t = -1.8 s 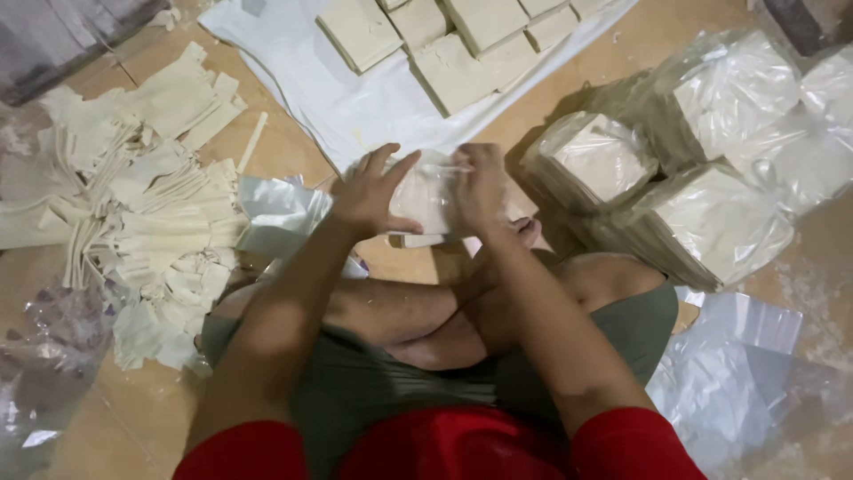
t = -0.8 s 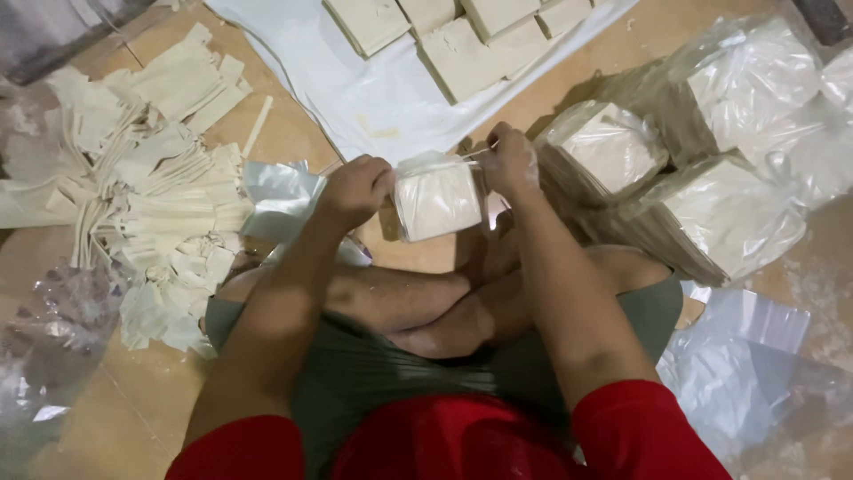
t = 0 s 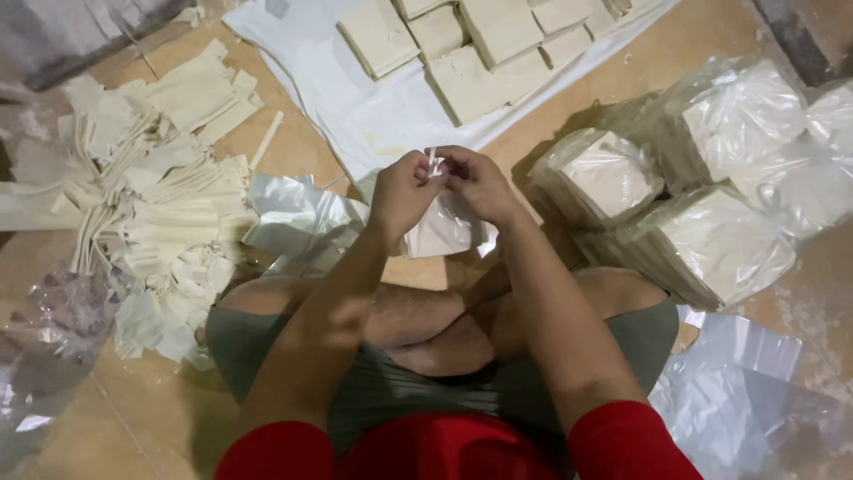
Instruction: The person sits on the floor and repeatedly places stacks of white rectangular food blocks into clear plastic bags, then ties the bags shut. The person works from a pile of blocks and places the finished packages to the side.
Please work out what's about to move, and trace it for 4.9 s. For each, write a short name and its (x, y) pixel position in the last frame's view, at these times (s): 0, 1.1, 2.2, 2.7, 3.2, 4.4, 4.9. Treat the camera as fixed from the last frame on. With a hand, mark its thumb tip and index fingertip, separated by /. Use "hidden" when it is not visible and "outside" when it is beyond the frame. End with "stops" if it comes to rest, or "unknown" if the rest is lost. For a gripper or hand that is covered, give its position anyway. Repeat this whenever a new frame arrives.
bagged stack of white sheets: (440, 224) (433, 228) (398, 232) (414, 233) (413, 236) (427, 362) (427, 362)
clear plastic bag: hidden hidden (324, 227) (323, 215) (320, 209) (209, 169) (358, 177)
left hand: (444, 184)/(434, 175) (425, 199)/(413, 177) (310, 202)/(306, 205) (306, 201)/(309, 209) (303, 229)/(291, 185) (131, 189)/(127, 163) (278, 137)/(290, 143)
right hand: (437, 182)/(425, 150) (465, 174)/(470, 179) (430, 194)/(453, 169) (429, 193)/(453, 173) (431, 194)/(454, 173) (377, 203)/(388, 166) (426, 199)/(393, 184)

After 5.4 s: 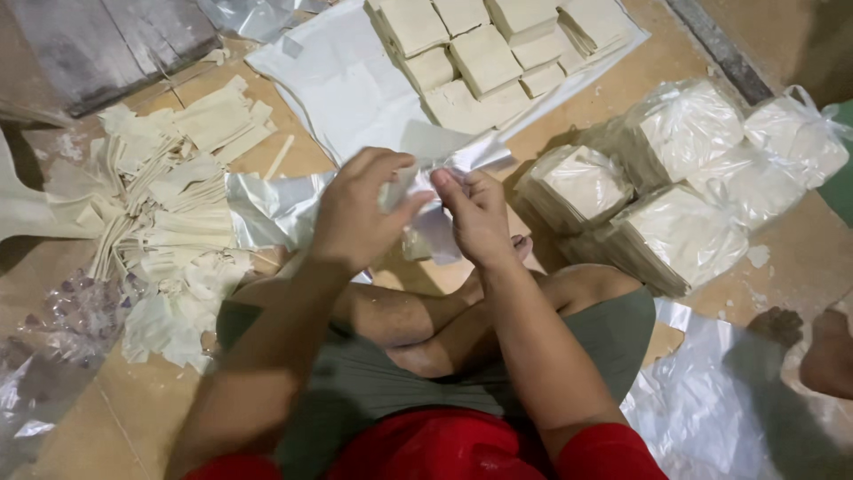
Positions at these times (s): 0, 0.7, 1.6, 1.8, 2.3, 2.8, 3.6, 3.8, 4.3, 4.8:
clear plastic bag: (446, 180) (439, 185) (471, 211) (461, 211) (436, 187) (601, 152) (548, 175) (546, 173) (525, 173) (504, 235)
stack of white dough sheets: (457, 108) (457, 108) (457, 108) (457, 108) (457, 108) (457, 108) (467, 107) (471, 101) (435, 96) (511, 174)
left hand: (426, 196)/(415, 163) (386, 164)/(392, 163) (462, 208)/(471, 205) (444, 195)/(448, 200) (390, 170)/(390, 175) (238, 204)/(242, 198) (466, 112)/(440, 127) (471, 104)/(439, 99) (428, 103)/(394, 83) (505, 211)/(473, 152)
right hand: (432, 167)/(431, 183) (463, 195)/(476, 205) (466, 192)/(471, 212) (460, 205)/(496, 224) (488, 208)/(511, 188) (657, 159)/(660, 125) (589, 173)/(590, 181) (590, 184)/(586, 167) (550, 149)/(559, 160) (524, 150)/(520, 168)

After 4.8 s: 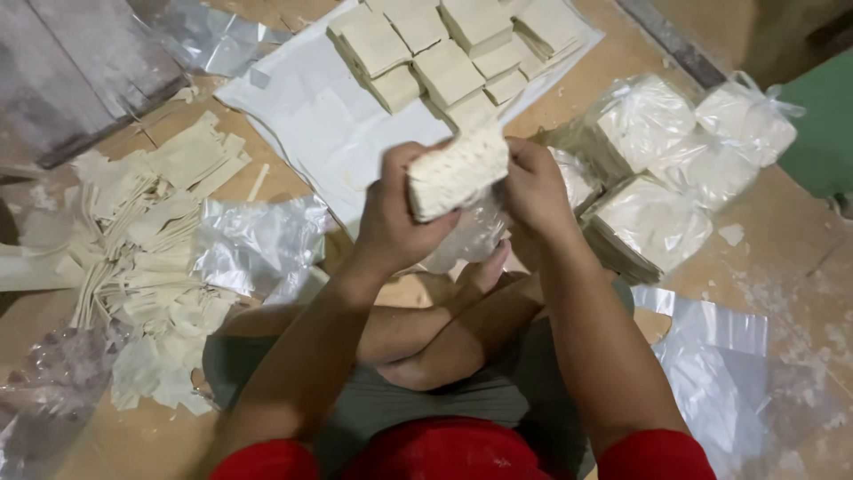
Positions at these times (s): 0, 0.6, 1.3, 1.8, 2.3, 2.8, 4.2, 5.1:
clear plastic bag: (473, 233) (423, 178) (421, 207) (410, 211) (427, 218) (428, 224) (418, 231) (415, 237)
stack of white dough sheets: (457, 173) (410, 205) (427, 202) (418, 244) (440, 239) (442, 253) (412, 229) (413, 241)
left hand: (465, 209)/(427, 157) (406, 172)/(380, 151) (435, 194)/(417, 185) (379, 167)/(372, 128) (404, 216)/(410, 168) (400, 200)/(433, 182) (419, 204)/(415, 203) (420, 211)/(406, 210)
right hand: (481, 151)/(480, 168) (468, 204)/(474, 204) (435, 227)/(422, 248) (453, 218)/(450, 245) (469, 197)/(462, 216) (430, 204)/(425, 205) (453, 179)/(459, 163) (415, 199)/(429, 207)

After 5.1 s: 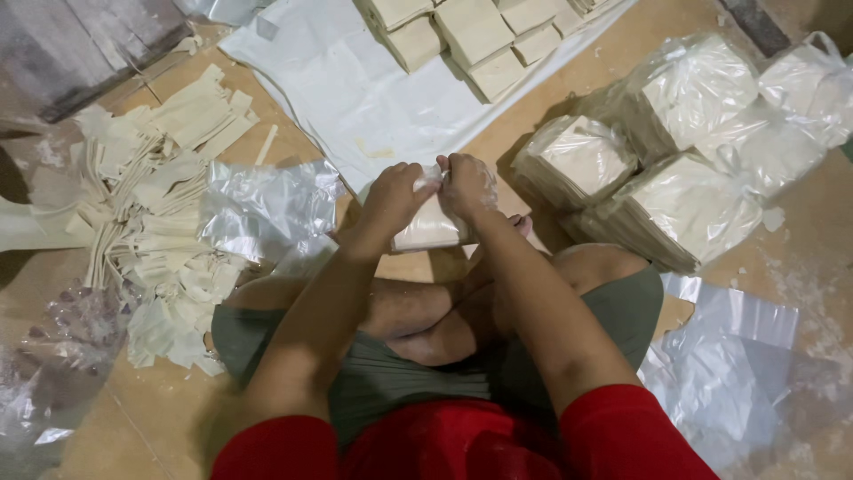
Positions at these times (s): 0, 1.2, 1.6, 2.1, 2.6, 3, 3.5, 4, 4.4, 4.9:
clear plastic bag: (431, 211) (436, 207) (428, 210) (428, 210) (426, 216) (407, 217) (407, 208) (409, 257) stops
stack of white dough sheets: (431, 219) (437, 215) (429, 217) (430, 217) (427, 222) (410, 222) (410, 215) (412, 256) stops
clear plastic bag: hidden hidden hidden (260, 209) (260, 209) (260, 209) (273, 204) (277, 182) (368, 218) (413, 272)
left hand: (438, 183)/(422, 182) (427, 173)/(426, 159) (421, 174)/(423, 188) (422, 187)/(407, 181) (426, 195)/(402, 190) (344, 185)/(318, 170) (283, 203)/(285, 207) (271, 170)/(265, 161) (329, 230)/(326, 214) (398, 218)/(394, 215)
right hand: (433, 170)/(447, 178) (432, 177)/(420, 137) (431, 172)/(426, 162) (454, 167)/(455, 169) (454, 175)/(463, 172) (428, 189)/(441, 159) (426, 185)/(441, 164) (415, 176)/(429, 149) (418, 192)/(401, 147) (423, 215)/(409, 186)

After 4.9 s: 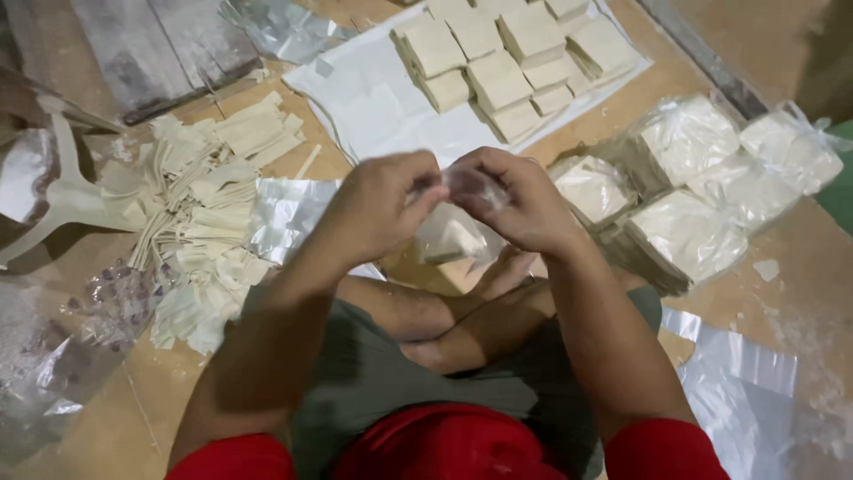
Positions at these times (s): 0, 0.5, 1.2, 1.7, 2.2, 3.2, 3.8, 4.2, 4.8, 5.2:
clear plastic bag: (456, 213) (462, 162) (489, 194) (482, 219) (486, 197) (502, 179) (511, 174) (514, 178) (534, 169) (540, 234)
stack of white dough sheets: (498, 80) (498, 80) (498, 80) (498, 80) (498, 80) (498, 80) (507, 79) (502, 62) (446, 126) (532, 184)
left hand: (438, 194)/(434, 192) (386, 114)/(371, 129) (478, 231)/(466, 192) (462, 208)/(464, 209) (463, 198)/(462, 207) (482, 94)/(465, 99) (502, 77)/(487, 80) (502, 67)/(476, 63) (429, 137)/(412, 101) (515, 218)/(524, 152)
right hand: (456, 198)/(448, 174) (568, 196)/(500, 184) (482, 201)/(479, 226) (477, 205)/(508, 239) (472, 197)/(497, 218) (536, 213)/(535, 211) (525, 197)/(539, 205) (526, 194)/(538, 205) (542, 158)/(559, 182) (577, 136)/(568, 166)

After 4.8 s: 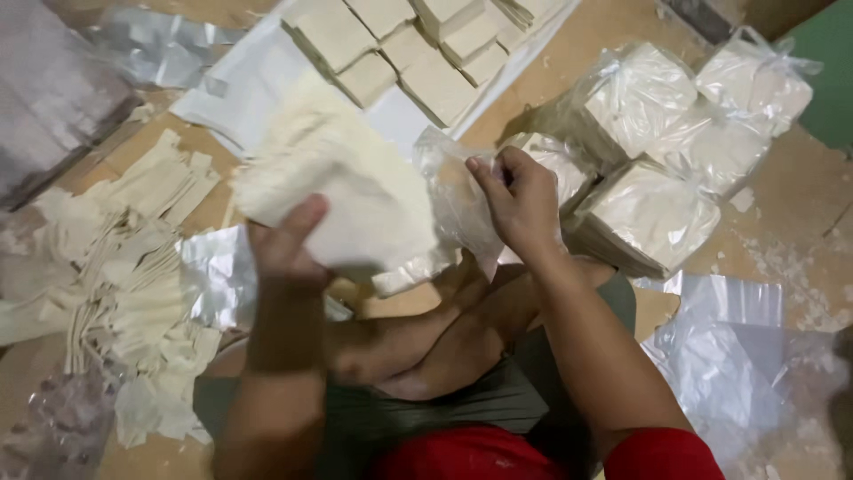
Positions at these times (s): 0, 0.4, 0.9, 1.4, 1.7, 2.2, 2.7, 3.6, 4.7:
clear plastic bag: (460, 197) (470, 279) (430, 272) (331, 232) (405, 236) (390, 237) (379, 273) (405, 272) (395, 263)
stack of white dough sheets: (340, 180) (447, 268) (417, 278) (340, 199) (418, 230) (403, 268) (377, 302) (403, 285) (392, 277)
left hand: (323, 200)/(292, 156) (443, 282)/(428, 221) (407, 290)/(433, 219) (322, 187)/(311, 180) (416, 218)/(414, 215) (317, 176)/(346, 165) (348, 202)/(352, 213) (400, 226)/(403, 226) (393, 199)/(395, 214)
right hand: (473, 163)/(498, 185) (497, 157)/(494, 196) (464, 211)/(469, 247) (367, 348)/(382, 358) (382, 305)/(377, 327) (440, 277)/(442, 301) (407, 284)/(416, 297) (413, 219)/(419, 207) (416, 220)/(416, 214)

